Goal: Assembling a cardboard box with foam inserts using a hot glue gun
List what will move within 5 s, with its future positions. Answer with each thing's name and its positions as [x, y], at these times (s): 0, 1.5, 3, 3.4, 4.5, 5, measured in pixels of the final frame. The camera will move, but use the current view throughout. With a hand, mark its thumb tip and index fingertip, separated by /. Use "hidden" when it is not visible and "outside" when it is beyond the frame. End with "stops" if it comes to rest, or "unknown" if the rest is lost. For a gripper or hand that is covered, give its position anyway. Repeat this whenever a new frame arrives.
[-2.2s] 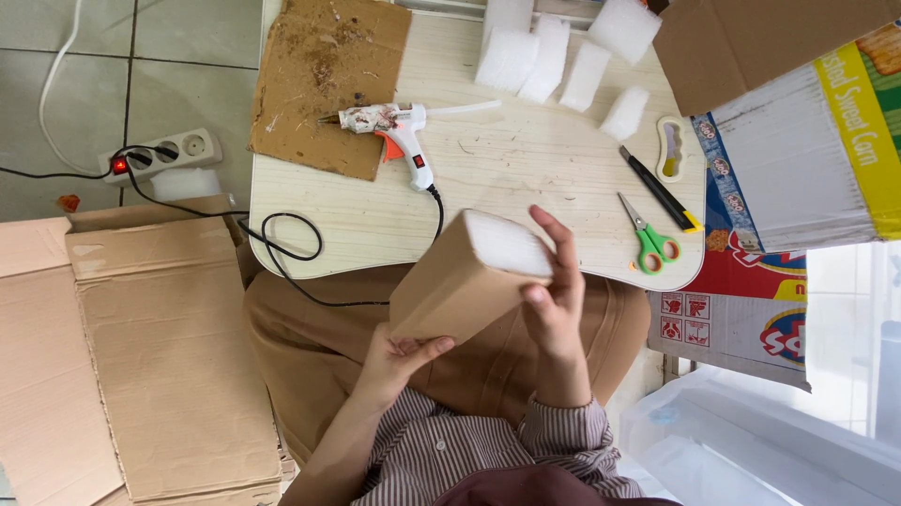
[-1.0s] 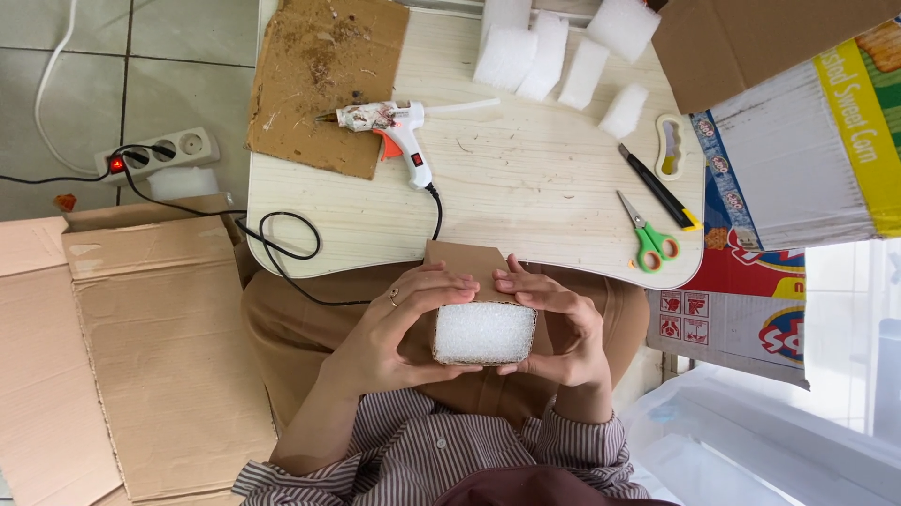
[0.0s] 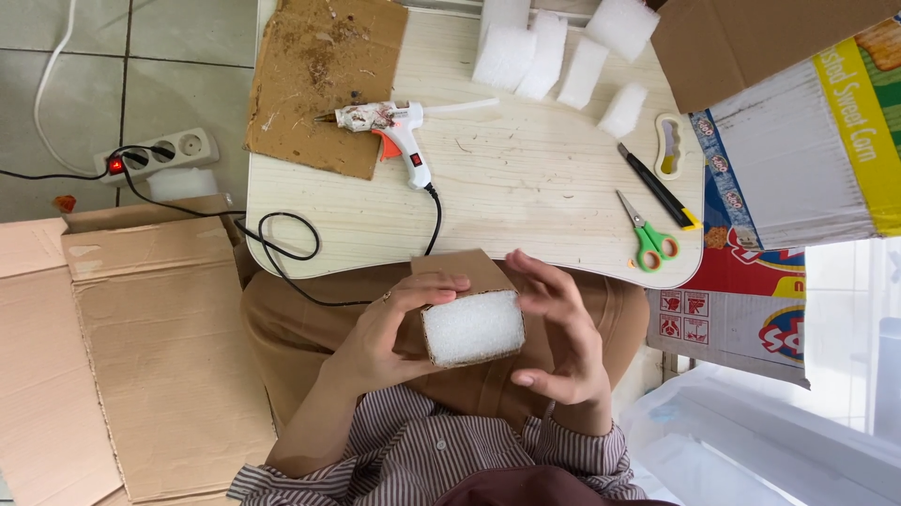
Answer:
cardboard box with foam insert: [467, 309] [424, 302] [526, 178] [535, 172] [673, 149] [697, 35]
left hand: [466, 362]/[454, 295] [352, 266]/[378, 239] [452, 279]/[437, 225] [456, 266]/[443, 219] [489, 292]/[463, 226] [483, 288]/[490, 260]
right hand: [510, 374]/[517, 301] [460, 360]/[482, 274] [505, 242]/[568, 167] [526, 233]/[551, 200] [634, 200]/[661, 201] [645, 84]/[722, 74]

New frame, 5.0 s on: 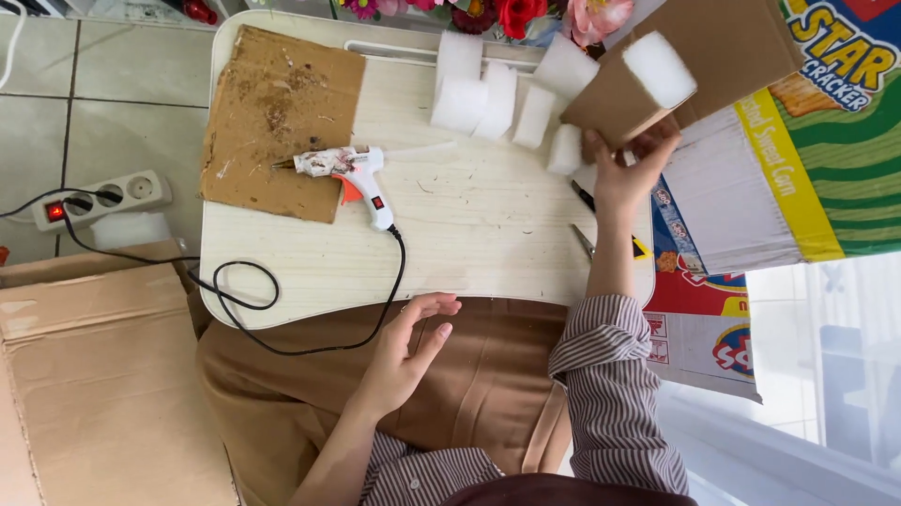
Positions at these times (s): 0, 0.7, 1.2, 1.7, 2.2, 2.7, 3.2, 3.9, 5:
creased cardboard sheet: [718, 53] [722, 48] [763, 98] [387, 242] [413, 245] [377, 299] [454, 264] [467, 277] [465, 279]
white foam block: [534, 117] [534, 117] [534, 117] [534, 117] [533, 106] [543, 272] [465, 324] [473, 338] [469, 336]
left hand: [448, 330]/[454, 301] [451, 334]/[461, 312] [369, 335]/[379, 297] [317, 270]/[353, 264] [374, 274]/[383, 261] [346, 346]/[366, 308] [467, 373]/[428, 290] [449, 397]/[457, 284] [474, 392]/[454, 285]
right hand: [591, 127]/[657, 118] [765, 65]/[810, 43] [870, 207]/[872, 207] [479, 260]/[480, 254] [521, 121]/[547, 114] [535, 301]/[530, 235] [463, 328]/[485, 276] [486, 325]/[485, 294] [487, 326]/[475, 301]

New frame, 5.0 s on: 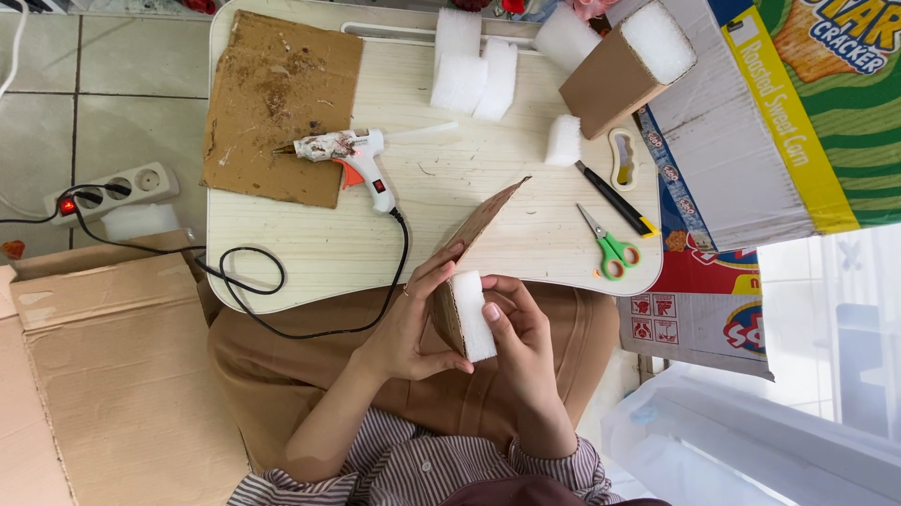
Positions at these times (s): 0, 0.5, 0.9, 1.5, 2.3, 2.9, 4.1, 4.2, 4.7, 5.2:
creased cardboard sheet: [465, 253] [464, 259] [464, 260] [464, 258] [463, 262] [464, 261] [463, 258] [462, 260] [462, 263] [423, 248]
white foam block: [473, 315] [472, 315] [477, 312] [475, 314] [465, 316] [463, 318] [545, 267] [587, 238] [477, 56] [589, 317]
wide white foam block: [458, 83] [458, 83] [458, 83] [458, 83] [458, 83] [458, 83] [458, 83] [458, 83] [448, 85] [546, 247]
left hand: [480, 370]/[457, 264] [472, 365]/[446, 265] [475, 370]/[457, 273] [474, 366]/[454, 274] [483, 358]/[457, 268] [490, 353]/[453, 268] [451, 334]/[425, 263] [452, 340]/[424, 271] [448, 340]/[421, 274] [439, 314]/[400, 261]
right hand: [491, 305]/[479, 281] [482, 306]/[481, 289] [471, 315]/[500, 285] [470, 298]/[498, 296] [457, 299]/[489, 300] [465, 302]/[485, 301] [565, 257]/[535, 228] [604, 234]/[585, 196] [461, 89]/[473, 50] [535, 292]/[616, 262]

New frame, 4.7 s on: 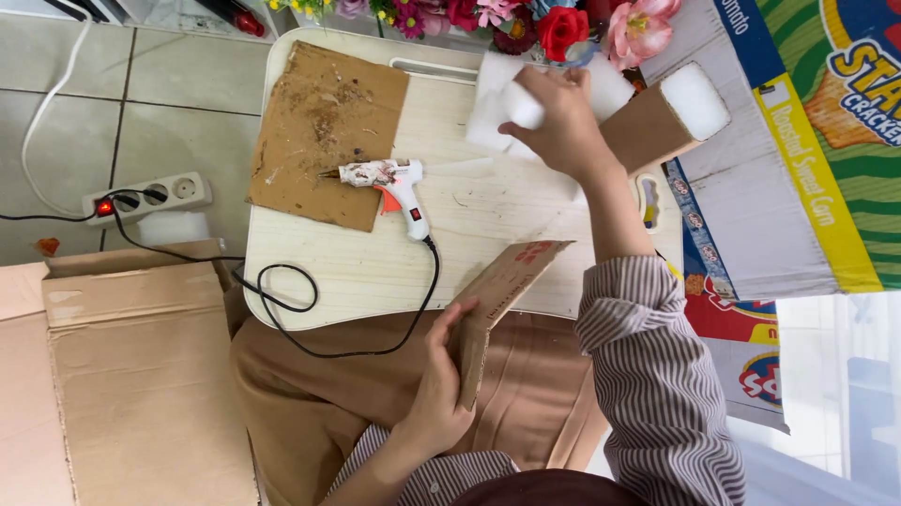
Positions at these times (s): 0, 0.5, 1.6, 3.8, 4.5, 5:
creased cardboard sheet: [496, 298] [460, 281] [507, 284] [407, 279] [475, 345] [531, 350]
white foam block: [524, 104] [624, 361] [554, 365] hidden outside [528, 398]
wide white foam block: [491, 126] [581, 289] [517, 331] [558, 173] stops
left hand: [476, 373]/[456, 307] [469, 347]/[438, 293] [498, 373]/[496, 298] [340, 286]/[354, 245] [423, 380]/[442, 347] [507, 443]/[505, 400]
right hand: [502, 130]/[517, 96] [565, 332]/[648, 309] [497, 374]/[538, 316] outside outside [517, 427]/[517, 367]

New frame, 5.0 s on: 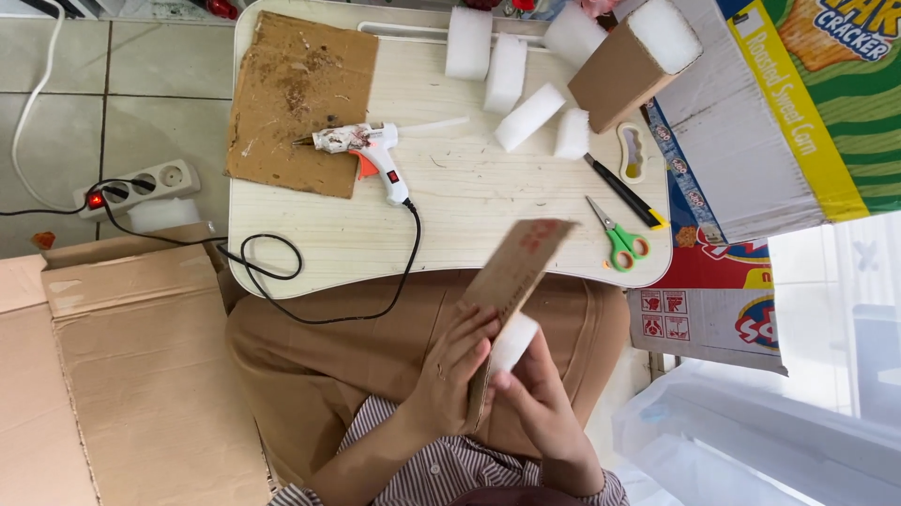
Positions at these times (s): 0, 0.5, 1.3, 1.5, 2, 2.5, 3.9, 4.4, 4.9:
creased cardboard sheet: [507, 292] [498, 241] [497, 269] [498, 275] [488, 283] [451, 291] [480, 332] [480, 327] [477, 318]
white foam block: [512, 346] [510, 321] [497, 322] [494, 325] [491, 330] [462, 333] [459, 300] [465, 300] [474, 288]
left hand: [489, 385]/[482, 339] [494, 380]/[497, 272] [508, 400]/[486, 272] [488, 405]/[472, 263] [510, 397]/[483, 284] [489, 388]/[463, 283] [478, 320]/[450, 266] [498, 336]/[447, 258] [492, 343]/[443, 251]
right hand: [502, 372]/[502, 319] [511, 318]/[521, 276] [492, 321]/[513, 292] [485, 324]/[519, 302] [486, 326]/[503, 307] [554, 335]/[622, 271] [441, 373]/[490, 327] [443, 343]/[512, 304] [467, 335]/[513, 288]

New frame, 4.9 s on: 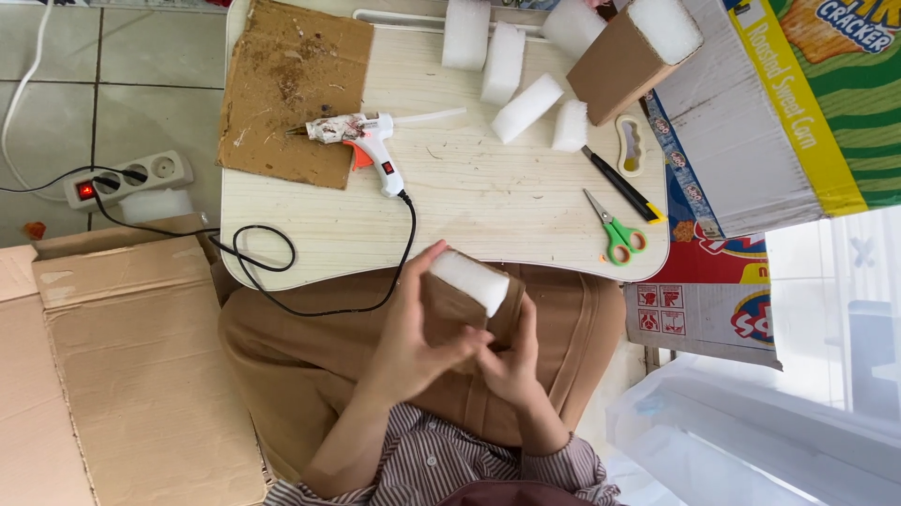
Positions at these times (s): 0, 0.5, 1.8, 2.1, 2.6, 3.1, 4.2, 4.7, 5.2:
creased cardboard sheet: [472, 312] [459, 344] [463, 341] [452, 328] [421, 293] [445, 277] [475, 289] [454, 293] [470, 288]
white foam block: [469, 281] [456, 291] [471, 329] [470, 317] [547, 169] stops
small white foam block: [570, 125] [570, 125] [570, 125] [570, 125] [570, 125] [607, 190] [468, 332] [501, 300] [491, 305]
left hand: [487, 337]/[438, 244] [471, 314]/[442, 292] [486, 382]/[467, 279] [490, 376]/[441, 252] [444, 366]/[374, 231] [414, 380]/[415, 204] [477, 399]/[477, 256] [404, 310]/[425, 231] [487, 397]/[479, 267]
right hand: [462, 329]/[508, 282] [471, 340]/[493, 281] [482, 373]/[498, 336] [458, 353]/[468, 310] [576, 154]/[598, 134] [587, 221]/[652, 209] [473, 337]/[493, 346] [519, 307]/[513, 291] [511, 293]/[510, 277]

